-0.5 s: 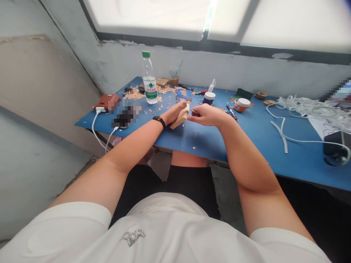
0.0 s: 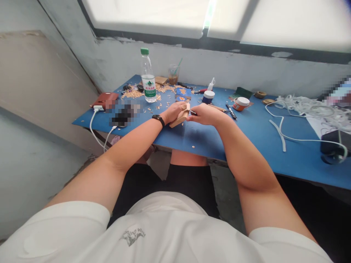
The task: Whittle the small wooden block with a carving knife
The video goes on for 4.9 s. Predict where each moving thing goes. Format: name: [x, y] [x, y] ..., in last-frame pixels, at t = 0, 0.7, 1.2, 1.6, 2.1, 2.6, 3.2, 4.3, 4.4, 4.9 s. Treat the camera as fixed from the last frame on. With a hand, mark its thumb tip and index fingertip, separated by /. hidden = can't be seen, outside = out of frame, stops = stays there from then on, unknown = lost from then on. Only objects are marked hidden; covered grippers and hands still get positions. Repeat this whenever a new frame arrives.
carving knife: [192, 112] [191, 111] [189, 111] [189, 112] [186, 110] [185, 107] [188, 110] stops
right hand: [186, 118]/[193, 121] [184, 117]/[193, 121] [181, 114]/[190, 119] [181, 116]/[192, 123] [180, 112]/[189, 120] [179, 111]/[189, 117] [183, 114]/[185, 116] [182, 112]/[187, 116] [182, 112]/[188, 117] [183, 114]/[191, 119]

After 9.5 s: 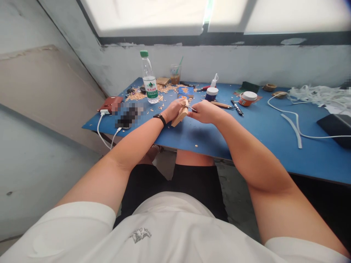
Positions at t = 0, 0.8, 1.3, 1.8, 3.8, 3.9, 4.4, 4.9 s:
carving knife: [192, 110] [191, 110] [188, 108] [185, 107] [189, 108] stops
left hand: [187, 101]/[183, 106] [188, 102]/[184, 107] [186, 102]/[184, 103] [188, 100]/[182, 103] [187, 93]/[182, 104] [188, 94]/[184, 104] [188, 97]/[183, 102] [185, 91]/[184, 101]
right hand: [185, 114]/[193, 118] [183, 115]/[190, 119] [179, 111]/[188, 117] [179, 109]/[188, 114] [177, 112]/[189, 116] [179, 113]/[189, 117] [179, 112]/[186, 115] [182, 108]/[189, 116]

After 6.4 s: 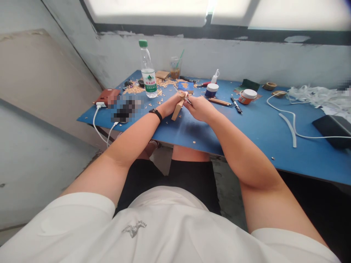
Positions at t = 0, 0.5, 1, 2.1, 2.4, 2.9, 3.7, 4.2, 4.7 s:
left hand: [189, 89]/[187, 96] [189, 90]/[183, 100] [186, 84]/[183, 100] [189, 86]/[183, 101] [193, 95]/[184, 104] [189, 96]/[182, 103] [191, 89]/[183, 103] unknown
right hand: [181, 102]/[185, 107] [183, 103]/[188, 108] [182, 105]/[187, 110] [182, 107]/[187, 111] [183, 108]/[188, 113] [185, 106]/[188, 111] [184, 109]/[188, 112] [185, 106]/[187, 111] [184, 109]/[189, 112]

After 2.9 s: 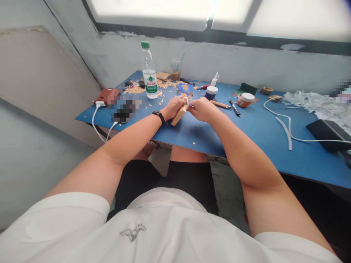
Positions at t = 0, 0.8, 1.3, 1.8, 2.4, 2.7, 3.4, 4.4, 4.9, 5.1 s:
left hand: [189, 98]/[182, 104] [191, 91]/[183, 105] unknown

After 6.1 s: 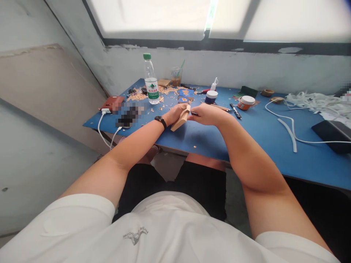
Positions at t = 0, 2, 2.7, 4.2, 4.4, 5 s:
right hand: [186, 117]/[193, 121] [186, 113]/[189, 113] [188, 113]/[192, 116] [184, 112]/[187, 115] [183, 113]/[189, 117] [184, 113]/[189, 118]

